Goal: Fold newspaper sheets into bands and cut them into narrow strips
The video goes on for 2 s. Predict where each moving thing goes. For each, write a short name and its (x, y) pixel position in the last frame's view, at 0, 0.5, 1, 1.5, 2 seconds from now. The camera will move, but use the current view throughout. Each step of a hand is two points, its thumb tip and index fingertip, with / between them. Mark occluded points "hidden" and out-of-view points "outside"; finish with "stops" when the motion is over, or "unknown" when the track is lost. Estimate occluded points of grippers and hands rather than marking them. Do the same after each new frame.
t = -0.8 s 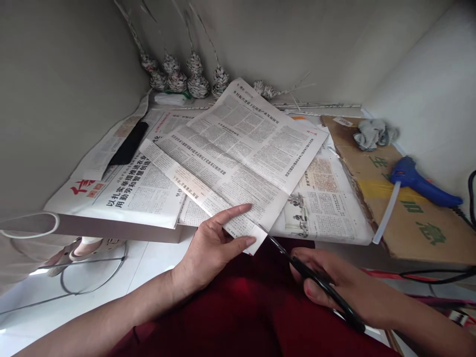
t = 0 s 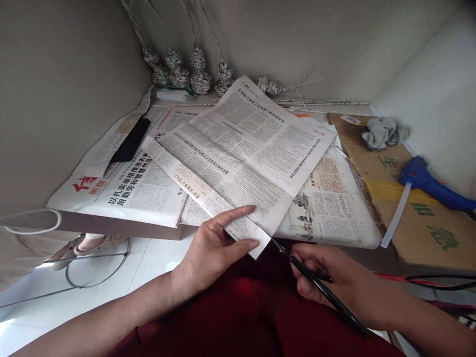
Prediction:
black-handled scissors: (309, 275) (309, 274) (309, 272) (303, 266) (295, 256)
left hand: (260, 242)/(254, 209) (261, 241)/(254, 209) (250, 231)/(243, 202) (252, 233)/(245, 203) (253, 236)/(248, 205)
right hand: (289, 291)/(304, 283) (288, 285)/(310, 282) (287, 283)/(308, 279) (280, 267)/(301, 275) (273, 261)/(291, 270)

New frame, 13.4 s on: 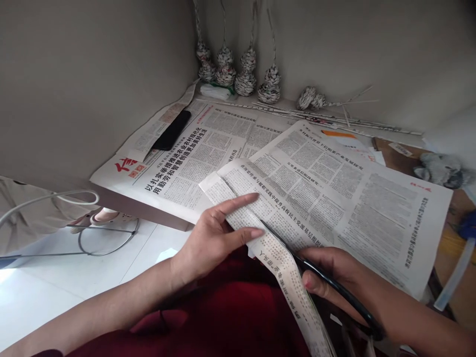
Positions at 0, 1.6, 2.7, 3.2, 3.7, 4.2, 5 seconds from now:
black-handled scissors: hidden hidden (276, 243) (275, 244) (260, 232) (255, 227) (252, 230)
newspaper sheet: (335, 203) (329, 201) (314, 193) (316, 193) (307, 187) (299, 181) (296, 183)
left hand: (265, 235)/(259, 198) (248, 223)/(242, 190) (247, 228)/(242, 187) (238, 217)/(235, 187) (237, 218)/(233, 183) (235, 220)/(228, 177) (220, 202)/(220, 186)

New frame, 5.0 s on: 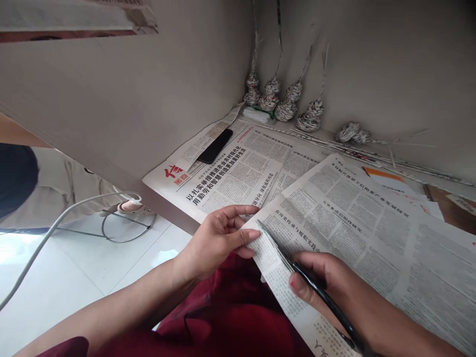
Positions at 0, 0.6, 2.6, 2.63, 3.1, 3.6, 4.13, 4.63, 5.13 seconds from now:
black-handled scissors: (305, 276) (302, 276) outside outside (407, 235) (442, 256) stops
newspaper sheet: (372, 241) (369, 241) (382, 204) (382, 203) (386, 229) stops
folded newspaper strip: hidden hidden (362, 337) (370, 345) outside (340, 323) (339, 285) (349, 284) (361, 272)
left hand: (265, 232)/(259, 211) (266, 234)/(260, 227) (278, 227)/(262, 187) (280, 227)/(265, 190) (276, 250)/(268, 235) (330, 258)/(304, 244) (290, 148)/(289, 152) (289, 152)/(279, 158) (290, 129)/(288, 142)

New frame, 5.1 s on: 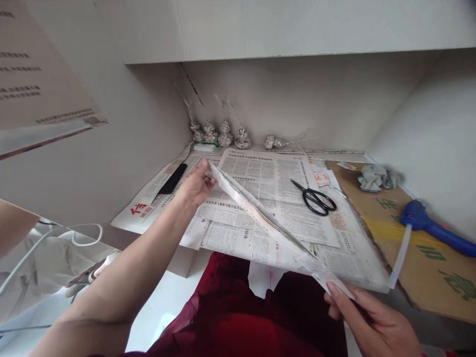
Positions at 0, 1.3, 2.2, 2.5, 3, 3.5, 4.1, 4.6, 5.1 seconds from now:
black-handled scissors: (314, 198) (311, 195) (311, 212) (317, 283) (311, 289) (317, 279) (326, 283) (335, 301) hidden
folded newspaper strip: (268, 224) (266, 222) (262, 197) (262, 192) (265, 195) (268, 201) (270, 201) (276, 210) (282, 219)
left hand: (207, 154)/(211, 161) (265, 211)/(268, 213) (268, 211)/(272, 210) (269, 205)/(276, 205) (272, 207)/(279, 206) (282, 222)/(283, 219) (293, 235)/(289, 223) (289, 230)/(286, 220) (301, 243)/(292, 228)
right hand: (329, 286)/(321, 276) (316, 198)/(321, 191) (310, 224)/(305, 222) (323, 290)/(300, 305) (310, 287)/(292, 303) (333, 269)/(287, 284) (340, 277)/(306, 303) (326, 289)/(324, 329) unknown

